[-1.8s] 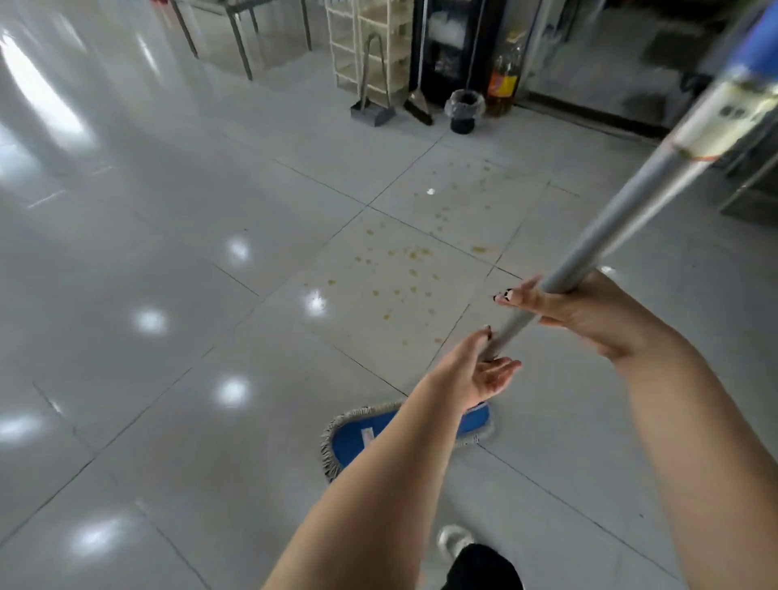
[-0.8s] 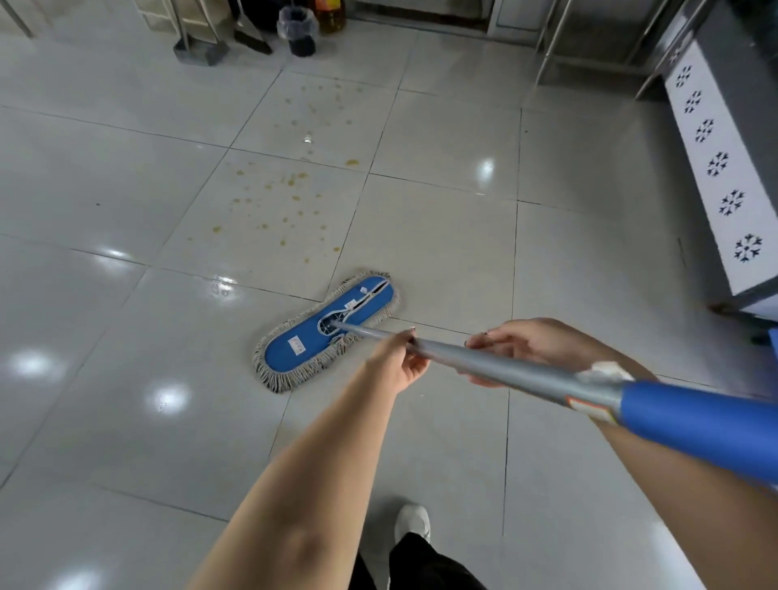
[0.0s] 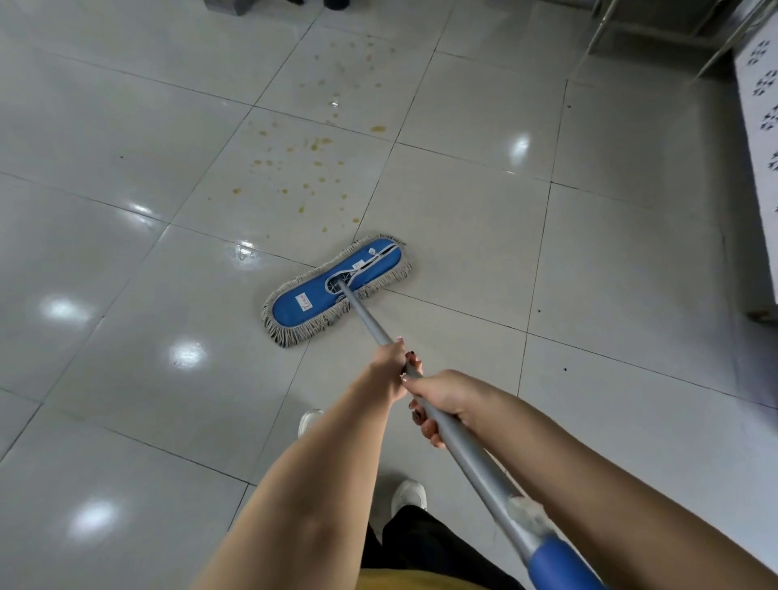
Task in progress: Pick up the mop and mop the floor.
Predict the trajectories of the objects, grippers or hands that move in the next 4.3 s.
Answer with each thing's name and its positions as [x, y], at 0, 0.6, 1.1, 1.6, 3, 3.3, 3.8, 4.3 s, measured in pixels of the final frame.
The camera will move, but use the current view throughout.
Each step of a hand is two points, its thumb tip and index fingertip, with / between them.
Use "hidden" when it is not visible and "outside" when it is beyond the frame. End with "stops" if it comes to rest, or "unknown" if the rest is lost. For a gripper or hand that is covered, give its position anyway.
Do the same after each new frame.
blue flat mop with metal handle: [407, 370] [320, 267] [270, 203] [258, 133] [142, 88] [160, 66] [189, 22] outside
left hand: [402, 340]/[404, 349] [331, 254]/[337, 270] [290, 198]/[285, 203] [277, 139]/[266, 135] [175, 105]/[161, 100] [193, 82]/[181, 85] [216, 37]/[201, 32] [271, 4]/[261, 2]
right hand: [401, 379]/[417, 408] [316, 266]/[318, 292] [267, 188]/[255, 204] [254, 120]/[238, 125] [137, 73]/[101, 69] [152, 47]/[122, 45] [189, 12]/[160, 1] outside

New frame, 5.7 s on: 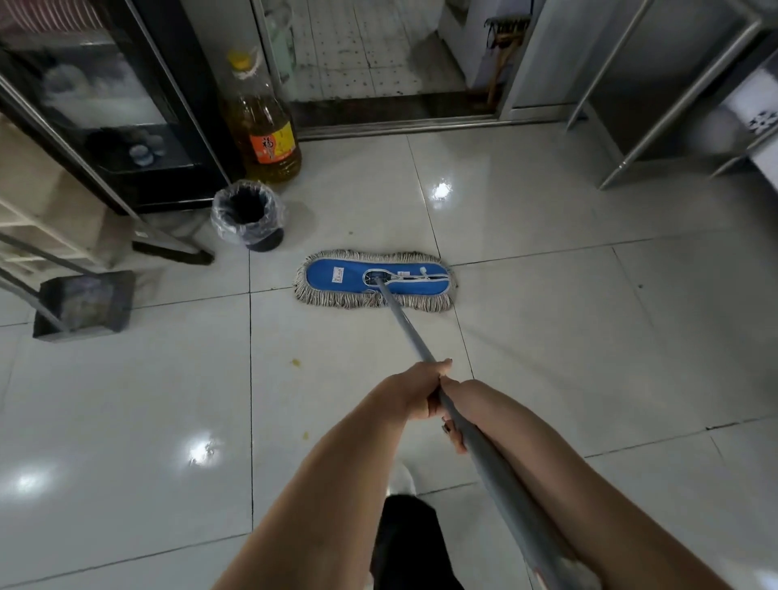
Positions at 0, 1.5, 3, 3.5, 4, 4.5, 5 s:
blue flat mop with metal handle: [438, 383] [284, 155] [125, 337] [143, 262] [186, 178] [156, 157] [71, 147]
left hand: [450, 367]/[444, 385] [309, 157]/[300, 163] [178, 335]/[153, 346] [199, 273]/[201, 290] [234, 194]/[221, 215] [233, 203]/[210, 204] [173, 240]/[97, 201]
right hand: [430, 377]/[436, 417] [286, 149]/[265, 150] [118, 338]/[63, 344] [54, 246]/[88, 245] [145, 118]/[159, 132] [90, 33]/[71, 67] outside/[46, 78]

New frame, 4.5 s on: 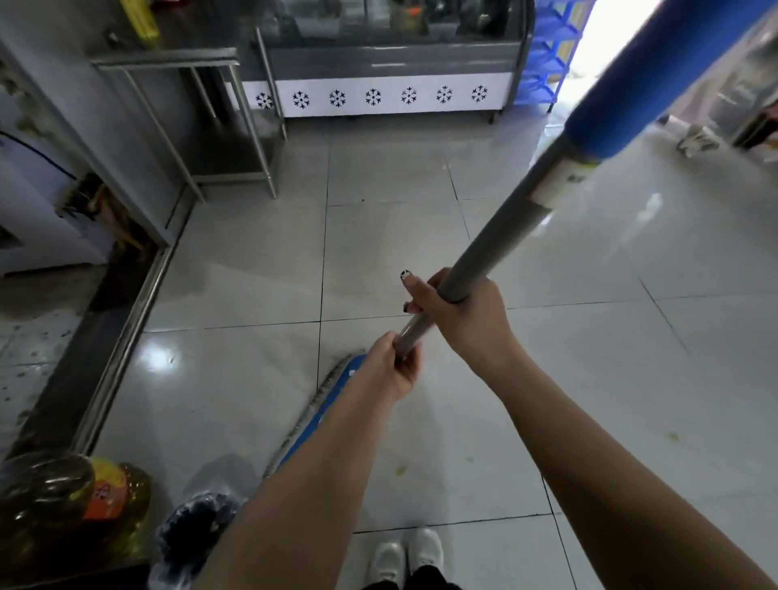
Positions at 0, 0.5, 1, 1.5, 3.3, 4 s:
blue flat mop with metal handle: [415, 331] [455, 338] [478, 394] [525, 478] outside [244, 578]
left hand: [402, 332]/[413, 339] [466, 342]/[466, 359] [502, 414]/[475, 434] [517, 486]/[501, 518] outside outside/[258, 589]
right hand: [405, 272]/[415, 304] [424, 244]/[459, 286] [472, 274]/[514, 341] [562, 391]/[557, 443] outside [208, 566]/[188, 577]

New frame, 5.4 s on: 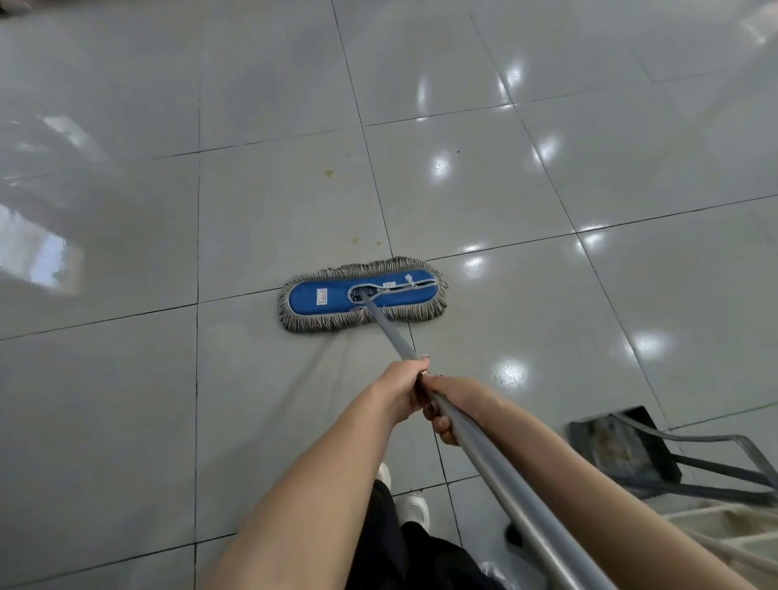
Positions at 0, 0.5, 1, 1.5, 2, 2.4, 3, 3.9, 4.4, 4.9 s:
blue flat mop with metal handle: [423, 380] [388, 291] [360, 222] [375, 129] [381, 46] [359, 6] outside outside outside outside
left hand: [429, 361]/[431, 371] [397, 279]/[398, 286] [371, 219]/[367, 222] [382, 130]/[382, 133] [383, 55]/[383, 52] [363, 18]/[361, 11] outside outside outside outside
right hand: [418, 376]/[428, 402] [383, 285]/[389, 300] [356, 217]/[355, 227] [371, 118]/[374, 119] [377, 34]/[382, 26] outside outside outside outside outside

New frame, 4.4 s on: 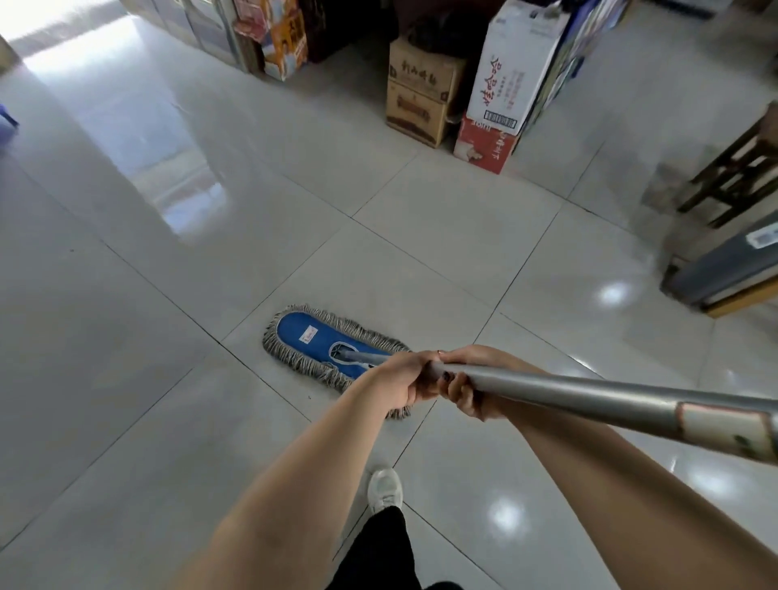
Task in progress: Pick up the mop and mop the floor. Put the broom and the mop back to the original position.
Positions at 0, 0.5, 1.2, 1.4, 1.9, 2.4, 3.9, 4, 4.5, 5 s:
blue flat mop with metal handle: [434, 370] [437, 254] [345, 221] [319, 259] [298, 331] [285, 347] hidden hidden hidden hidden
left hand: [436, 363]/[446, 369] [420, 252]/[436, 267] [308, 224]/[312, 236] [251, 265]/[252, 273] [96, 457]/[85, 452] outside unknown
right hand: [430, 359]/[440, 380] [447, 242]/[433, 254] [310, 203]/[326, 205] [272, 255]/[287, 248] [202, 353]/[251, 335] [102, 371]/[191, 350] unknown

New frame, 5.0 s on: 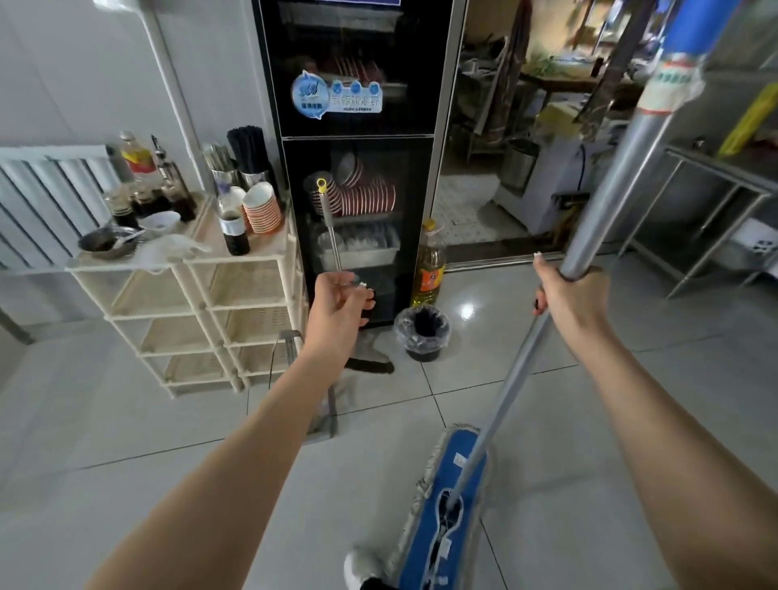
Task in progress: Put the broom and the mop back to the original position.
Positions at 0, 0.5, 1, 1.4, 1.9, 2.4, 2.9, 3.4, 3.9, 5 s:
blue flat mop with metal handle: [530, 347] [459, 244] [406, 215] [388, 208] [377, 208] [374, 208] [393, 217] [424, 233] [466, 264] [548, 482]
broom with yellow-tipped handle: [337, 262] [337, 262] [337, 262] [337, 262] [337, 273] [344, 281] [353, 261] [371, 250] [403, 263] [523, 372]
left hand: [358, 285]/[354, 275] [350, 205]/[348, 197] [337, 189]/[336, 182] [331, 212]/[326, 211] [335, 229]/[321, 234] [343, 229]/[338, 231] [357, 202]/[354, 205] [378, 171]/[377, 177] [424, 186]/[413, 186] [574, 307]/[541, 294]
right hand: [533, 253]/[548, 284] [462, 195]/[465, 217] [404, 178]/[406, 194] [384, 181]/[386, 191] [373, 186]/[375, 192] [372, 186]/[375, 191] [394, 195]/[395, 201] [432, 210]/[431, 215] [486, 234]/[484, 241] [682, 447]/[653, 478]

